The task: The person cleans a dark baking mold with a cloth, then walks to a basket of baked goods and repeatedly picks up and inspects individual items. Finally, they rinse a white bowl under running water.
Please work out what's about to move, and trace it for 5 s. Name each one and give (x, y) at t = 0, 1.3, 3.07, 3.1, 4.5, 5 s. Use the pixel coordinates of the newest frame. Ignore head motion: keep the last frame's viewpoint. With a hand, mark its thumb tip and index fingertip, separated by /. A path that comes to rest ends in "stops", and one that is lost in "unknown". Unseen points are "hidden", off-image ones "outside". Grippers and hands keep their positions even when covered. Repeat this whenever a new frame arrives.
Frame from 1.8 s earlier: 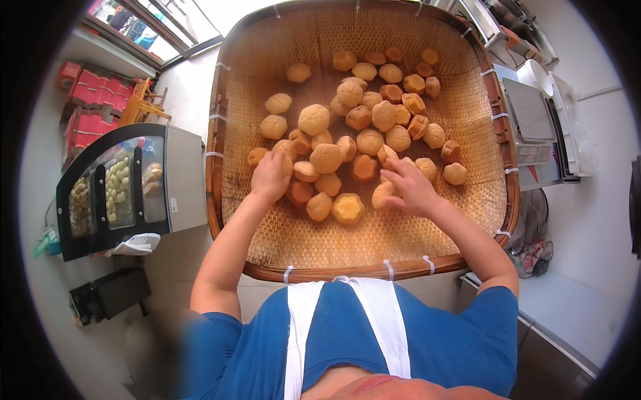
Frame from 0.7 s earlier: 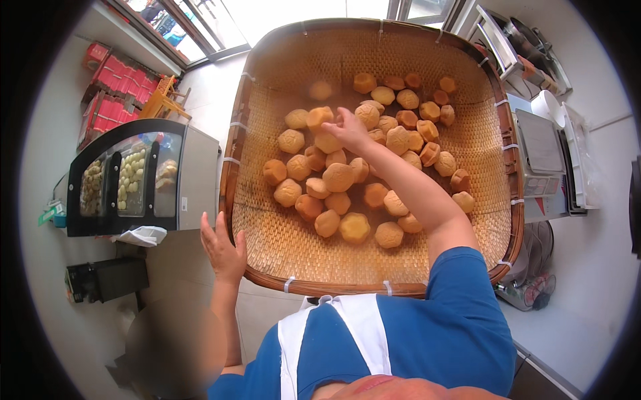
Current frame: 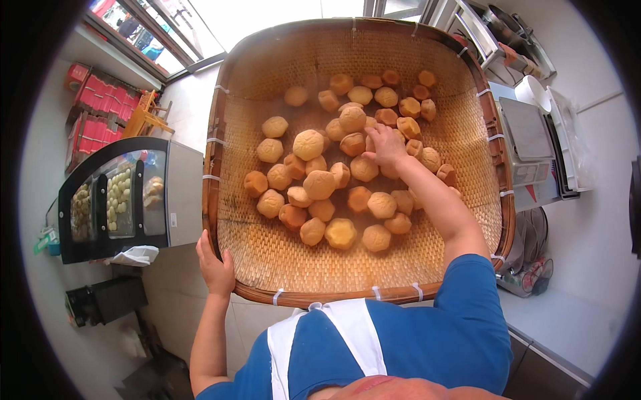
yellow fluted cake: (340, 233) (340, 233) (340, 233) (340, 233) (336, 249) (337, 243)
right hand: (367, 152)/(373, 126) (421, 136)/(435, 113) (380, 211)/(384, 176) (385, 204)/(391, 169) (344, 239)/(340, 232) (304, 224)/(292, 214)

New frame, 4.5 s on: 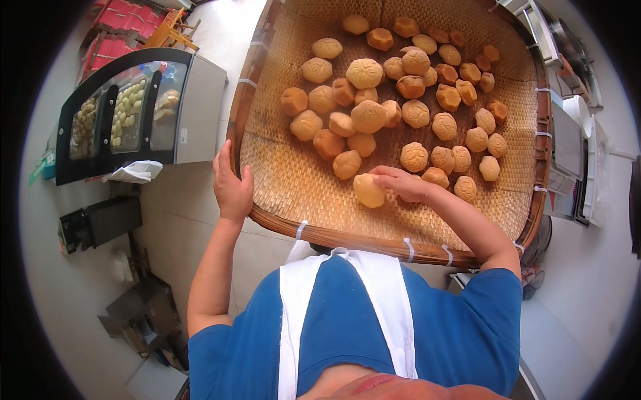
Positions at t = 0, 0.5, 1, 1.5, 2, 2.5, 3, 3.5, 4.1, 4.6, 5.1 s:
brown fluted cake: hidden hidden hidden hidden (374, 75) (372, 72) (303, 109) (207, 206) (189, 229) (178, 236) (179, 227)
pale domed cake: (365, 73) (365, 73) (365, 73) (371, 70) (354, 43) stops
orange-brown cake: (329, 143) (325, 145) (315, 159) (312, 167) stops
left hand: (247, 167)/(229, 140) (249, 165)/(230, 138) (251, 166)/(232, 139) (250, 167)/(232, 140) (249, 170)/(231, 142) (248, 170)/(231, 142) (266, 169)/(232, 141) (200, 218)/(200, 186) (180, 241)/(180, 218) (170, 247)/(168, 224) (171, 242)/(170, 225)
right hand: (376, 181)/(371, 172) (336, 155)/(326, 142) (330, 173)/(323, 152) (356, 96)/(339, 69) (367, 58)/(361, 39) (379, 77)/(374, 56) (308, 113)/(312, 93) (224, 201)/(207, 187) (209, 227)/(181, 217) (209, 243)/(182, 244) (215, 286)/(220, 276)

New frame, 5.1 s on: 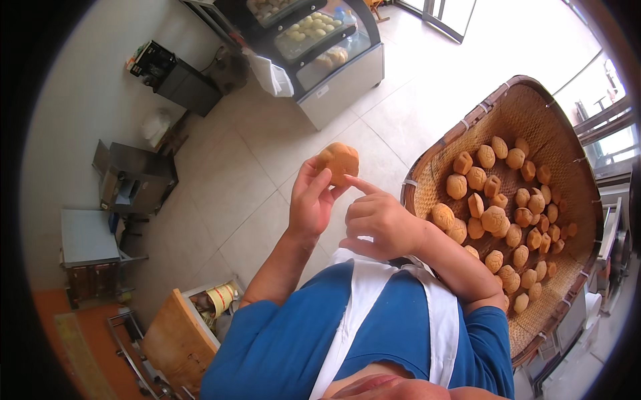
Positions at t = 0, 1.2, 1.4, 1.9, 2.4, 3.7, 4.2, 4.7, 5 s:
brown fluted cake: (339, 163) (351, 158) (352, 157) (356, 167) (493, 183) (498, 176) stops
golden domed cake: (494, 219) (494, 219) (494, 219) (494, 219) (494, 219) (494, 219) (489, 214) (492, 202) (490, 206)
left hand: (323, 168)/(329, 153) (337, 163)/(344, 148) (336, 163)/(346, 147) (343, 164)/(358, 151) (420, 182)/(407, 148) (414, 179)/(409, 148) stops
right hand: (346, 241)/(361, 238) (353, 225)/(361, 225) (350, 223)/(360, 224) (365, 185)/(380, 152) (493, 186)/(501, 176) (489, 189)/(497, 184) (484, 221)/(491, 200) (484, 216)/(495, 201) (466, 192)/(477, 173)

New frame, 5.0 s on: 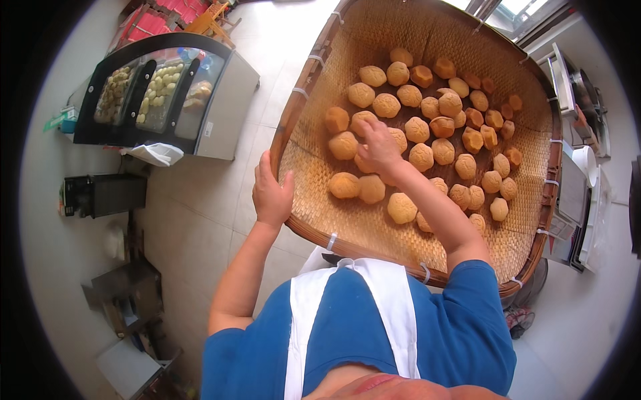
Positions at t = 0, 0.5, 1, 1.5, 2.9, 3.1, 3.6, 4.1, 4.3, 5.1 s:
brown fluted cake: (442, 127) (442, 127) (435, 127) (466, 168) stops
left hand: (289, 173)/(265, 149) (288, 175)/(265, 150) (282, 177)/(262, 152) (280, 173)/(262, 148) (280, 194)/(273, 178) (281, 192)/(276, 177) (279, 193)/(275, 179) stops
right hand: (362, 143)/(361, 118) (325, 123)/(338, 106) (435, 137)/(445, 120) (482, 173)/(468, 157) (455, 199)/(461, 182) (440, 217)/(441, 199) (470, 150)/(467, 137) (489, 148)/(493, 130) (509, 148)/(511, 135) (494, 139)/(496, 126)

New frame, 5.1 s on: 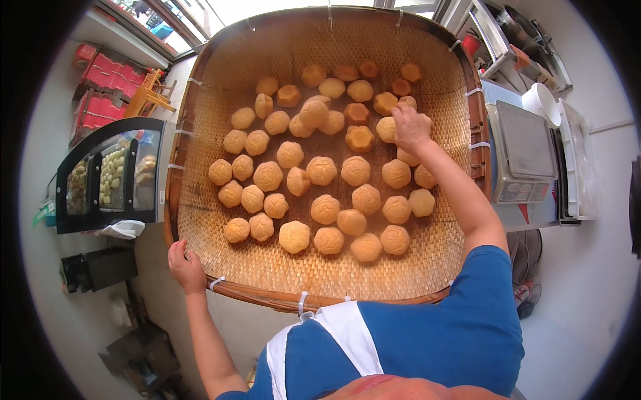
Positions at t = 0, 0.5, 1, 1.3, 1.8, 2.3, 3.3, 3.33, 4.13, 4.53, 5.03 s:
brown fluted cake: (357, 113) (356, 107) (196, 286) (180, 326) (174, 338) (180, 335) (187, 333) (187, 333) (194, 330) (195, 333) (194, 336)
left hand: (190, 253)/(185, 242) (196, 251)/(189, 241) (219, 297)/(187, 256) (201, 326)/(172, 298) (201, 332)/(170, 310) (212, 326)/(175, 309) (220, 325)/(183, 310) (220, 325)/(183, 310) (221, 328)/(186, 309) (225, 328)/(187, 315) (226, 330)/(186, 320)
right hand: (397, 125)/(394, 109) (348, 118)/(360, 98) (213, 283)/(208, 249) (207, 315)/(182, 300) (197, 331)/(180, 330) (200, 330)/(187, 331) (210, 327)/(200, 330) (210, 328)/(201, 331) (235, 369)/(238, 354) (234, 370)/(237, 354) (233, 375)/(235, 360)

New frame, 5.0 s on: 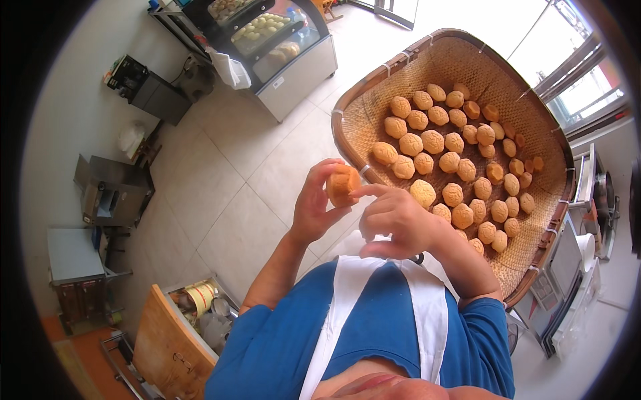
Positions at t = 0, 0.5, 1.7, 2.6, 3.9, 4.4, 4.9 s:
brown fluted cake: (343, 186) (341, 184) (344, 166) (491, 155) stops
left hand: (352, 211)/(339, 167) (349, 207)/(338, 167) (327, 161)/(352, 153) (369, 162)/(367, 148) (377, 166)/(378, 154) (268, 156)/(272, 139) (288, 106)/(297, 93)
right hand: (357, 252)/(376, 238) (356, 263)/(371, 246) (346, 212)/(340, 178) (493, 158)/(498, 160) (454, 182)/(457, 164) (431, 188)/(442, 182) (378, 143)/(386, 129)

